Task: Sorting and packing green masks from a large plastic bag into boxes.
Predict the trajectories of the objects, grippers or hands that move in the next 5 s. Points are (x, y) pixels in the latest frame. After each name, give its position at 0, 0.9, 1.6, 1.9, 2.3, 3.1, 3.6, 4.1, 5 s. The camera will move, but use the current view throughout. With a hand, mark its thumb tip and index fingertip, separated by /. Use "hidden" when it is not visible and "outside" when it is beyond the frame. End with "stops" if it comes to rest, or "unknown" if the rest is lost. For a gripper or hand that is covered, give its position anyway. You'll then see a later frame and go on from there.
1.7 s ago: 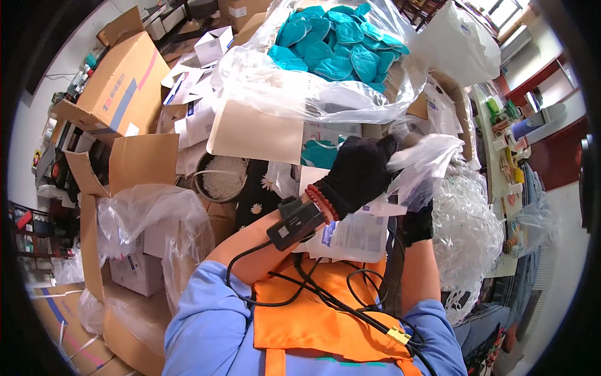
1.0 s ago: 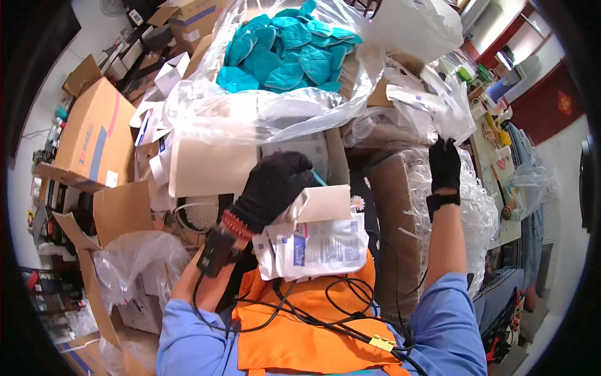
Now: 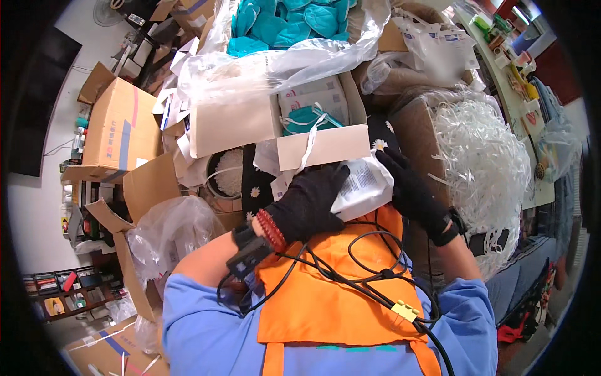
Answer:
bunch of white mask packets: (362, 186) (318, 29) (316, 110) (317, 109) (316, 96) (344, 82) (366, 70) (387, 71) (438, 65)
green folded mask: hidden hidden hidden hidden hidden (351, 76) (326, 81) (320, 121) (320, 121)
green folded mask: hidden hidden hidden hidden hidden hidden hidden (372, 82) (314, 76)
left hand: (341, 223)/(345, 173) (284, 69)/(279, 42) (316, 81)/(313, 82) (306, 81)/(301, 76) (270, 81)/(270, 77) (320, 92)/(321, 85) (307, 87)/(302, 86) (343, 89)/(340, 83) (296, 93)/(290, 80)
right hand: (386, 188)/(381, 159) (399, 43)/(402, 10) (335, 110)/(336, 105) (345, 113)/(346, 106) (358, 92)/(363, 91) (387, 83)/(385, 84) (407, 80)/(405, 81) (430, 86)/(424, 88) (448, 104)/(457, 89)

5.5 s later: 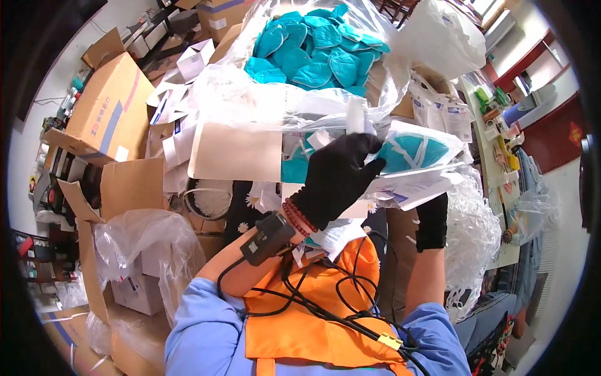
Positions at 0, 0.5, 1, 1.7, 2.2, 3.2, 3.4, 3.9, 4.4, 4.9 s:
bunch of white mask packets: (418, 164) (397, 155) (416, 156) (434, 113) stops
bunch of white mask packets: (333, 237) (333, 237) (333, 237) (333, 237) (332, 233) (339, 234) (332, 211) (355, 103) (338, 117) (332, 134)
green folded mask: (411, 152) (399, 142) (363, 158) (318, 171) (318, 171) (318, 171) (318, 171) hidden hidden hidden
left hand: (377, 162)/(378, 145) (359, 161)/(361, 154) (353, 162)/(356, 156) (320, 171)/(316, 155) (324, 265)/(322, 235) (325, 246)/(333, 229) (313, 226)/(322, 205) (342, 111)/(335, 75) (342, 230)/(344, 221) (341, 209)/(342, 204)
right hand: (417, 185)/(421, 174) (409, 172)/(407, 165) (427, 173)/(423, 165) (465, 138)/(464, 130) (366, 248)/(369, 215) (364, 245)/(371, 218) (396, 228)/(403, 196) (406, 107)/(395, 87) (368, 124)/(366, 122) (365, 132)/(363, 130)

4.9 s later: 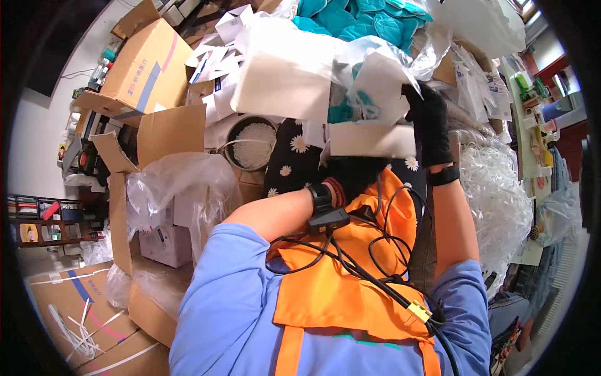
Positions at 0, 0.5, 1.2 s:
bunch of white mask packets: (377, 89) (390, 83) (392, 86)
single white mask packet: hidden (409, 195) (380, 73)
left hand: (383, 163)/(384, 159) (384, 183)/(388, 168) (365, 64)/(366, 59)
right hand: (410, 87)/(408, 86) (419, 90)/(417, 87) (425, 93)/(416, 96)

